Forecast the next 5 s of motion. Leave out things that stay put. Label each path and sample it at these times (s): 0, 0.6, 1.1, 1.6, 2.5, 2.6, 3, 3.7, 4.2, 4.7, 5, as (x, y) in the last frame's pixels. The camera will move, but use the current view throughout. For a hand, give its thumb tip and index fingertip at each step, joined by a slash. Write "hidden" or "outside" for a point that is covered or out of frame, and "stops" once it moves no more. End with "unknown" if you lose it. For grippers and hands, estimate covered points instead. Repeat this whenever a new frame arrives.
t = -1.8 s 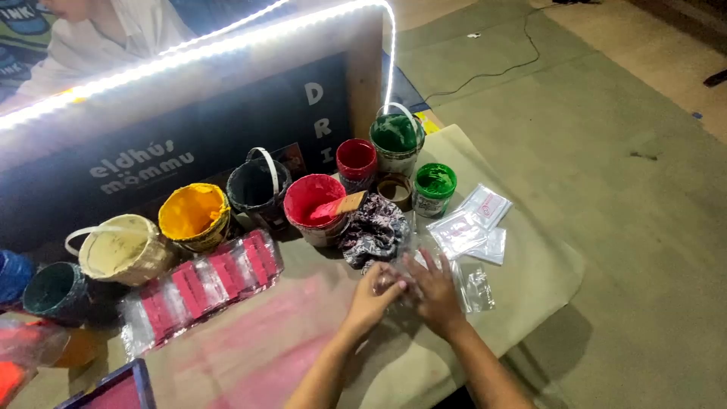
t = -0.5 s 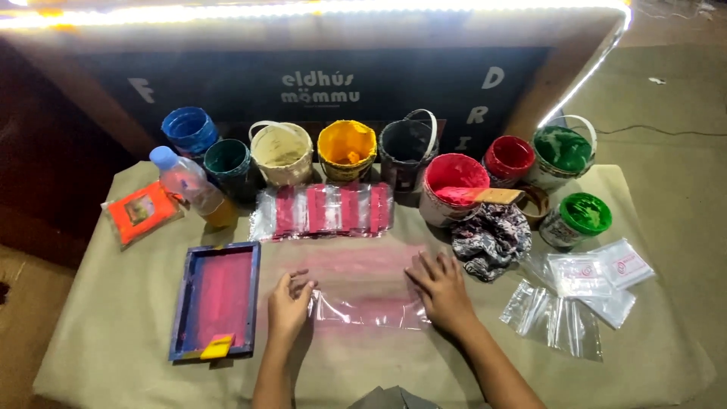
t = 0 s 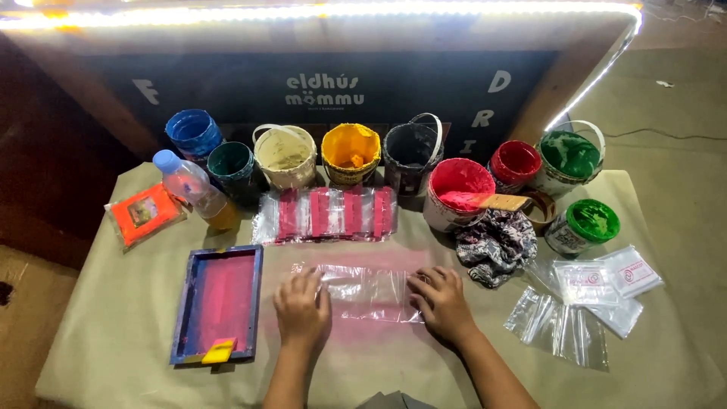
left hand: (324, 289)/(323, 273) (327, 288)/(317, 270) (324, 285)/(310, 268) (322, 288)/(309, 269) (313, 288)/(306, 273) (311, 288)/(304, 273) (310, 286)/(303, 273) (311, 287)/(304, 273) (304, 287)/(299, 275) (296, 294)/(296, 272) (295, 293)/(296, 271)
right hand: (413, 296)/(410, 279) (444, 273)/(440, 260) (424, 283)/(422, 265) (429, 280)/(426, 264) (431, 282)/(429, 270) (431, 283)/(429, 269) (430, 282)/(428, 268) (423, 296)/(423, 271) (427, 297)/(423, 270) (423, 307)/(424, 270) (425, 303)/(425, 270)

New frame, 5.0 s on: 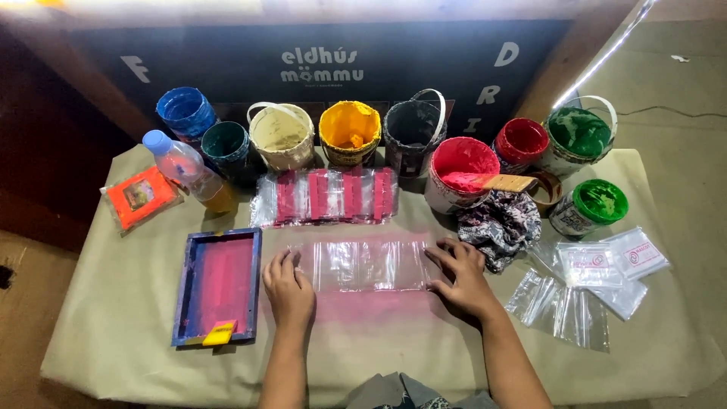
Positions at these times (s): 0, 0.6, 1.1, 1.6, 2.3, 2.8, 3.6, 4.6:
blue screen printing frame: (218, 286) (218, 286) (218, 286) (218, 286) (218, 286) (221, 294) (400, 269) (417, 268)
left hand: (296, 275)/(297, 254) (311, 271)/(308, 254) (311, 271)/(310, 257) (309, 269)/(309, 256) (220, 294)/(212, 277) (180, 302)/(179, 287) (376, 292)/(368, 270) (386, 289)/(382, 269)
right hand: (427, 284)/(427, 252) (427, 278)/(425, 253) (428, 275)/(425, 253) (422, 286)/(424, 253) (359, 318)/(354, 282) (257, 328)/(256, 287) (438, 293)/(441, 268) (464, 287)/(460, 271)

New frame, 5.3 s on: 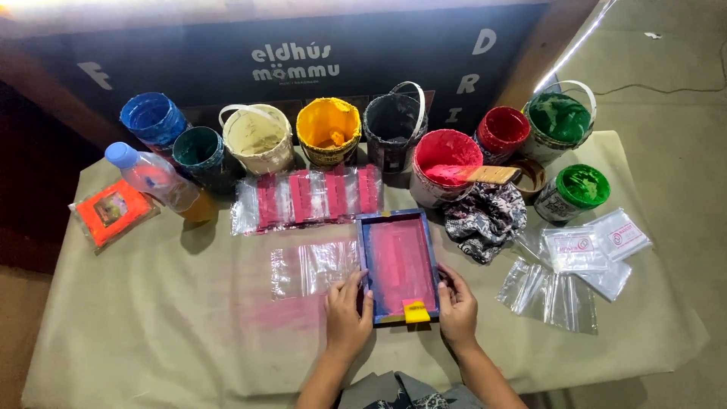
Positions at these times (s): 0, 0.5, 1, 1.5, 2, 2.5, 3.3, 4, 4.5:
small yellow squeegee: (416, 311) (416, 311) (416, 311) (416, 311) (416, 311) (417, 312) (419, 281) (408, 312) (408, 312)
wooden stick coated in pink ink: (474, 174) (474, 174) (474, 174) (474, 174) (474, 174) (474, 174) (474, 174) (474, 174) (457, 167)
left hand: (370, 294)/(366, 272) (368, 295)/(367, 272) (367, 297)/(366, 267) (369, 280)/(363, 259) (366, 257)/(365, 244) stops
right hand: (442, 283)/(440, 266) (440, 285)/(439, 265) (441, 287)/(436, 263) (461, 269)/(453, 252) (501, 200)/(517, 181) (414, 331)/(414, 301) (423, 279)/(421, 273) (476, 229)/(496, 204) (457, 171)/(459, 152)

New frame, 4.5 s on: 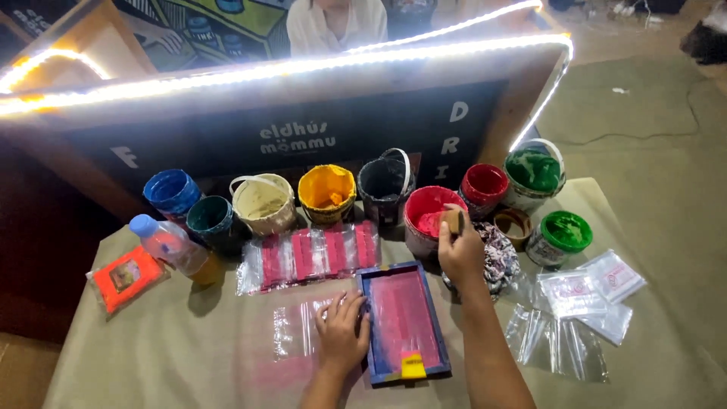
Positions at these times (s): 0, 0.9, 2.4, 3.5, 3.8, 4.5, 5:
wooden stick coated in pink ink: (445, 222) (466, 225) (458, 259) (437, 269) (436, 268) (455, 265) (485, 244)
right hand: (445, 225)/(445, 208) (482, 216)/(481, 214) (497, 241)/(491, 234) (452, 260)/(448, 258) (454, 260)/(449, 257) (484, 247)/(483, 241) (533, 237)/(522, 229)

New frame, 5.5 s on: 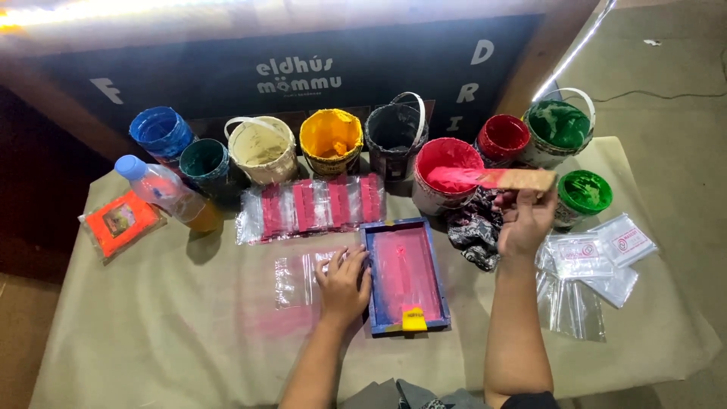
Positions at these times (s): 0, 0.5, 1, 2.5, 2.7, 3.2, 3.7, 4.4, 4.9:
small yellow squeegee: (413, 319) (413, 319) (412, 302) (411, 290) (402, 252) (403, 298) (408, 246) (411, 308) (392, 251)
right hand: (530, 185)/(544, 173) (444, 298)/(433, 287) (418, 309)/(412, 298) (422, 297)/(409, 286) (412, 256)/(399, 246) (411, 301)/(398, 290) (421, 247)/(404, 241) (425, 308)/(407, 303) (401, 249)/(387, 245)

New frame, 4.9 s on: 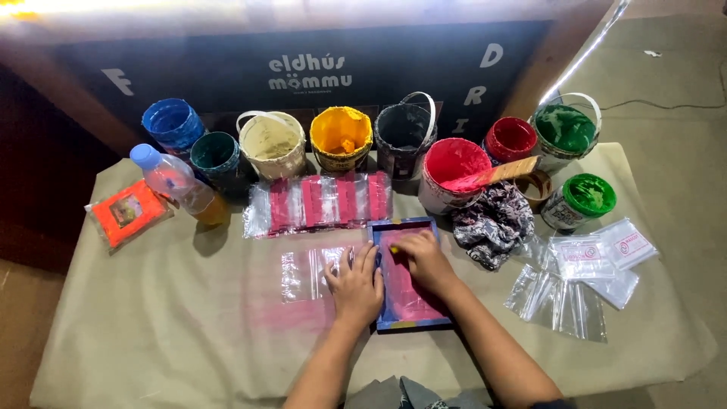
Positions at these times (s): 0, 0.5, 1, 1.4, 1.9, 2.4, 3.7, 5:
small yellow squeegee: (395, 250) (409, 308) (402, 244) (411, 315) (413, 230) (424, 312) (410, 256) (403, 236)
right hand: (404, 249)/(390, 244) (418, 307)/(400, 308) (404, 249)/(399, 239) (423, 321)/(408, 307) (423, 233)/(410, 227) (439, 318)/(422, 307) (422, 259)/(407, 253) (412, 234)/(402, 234)

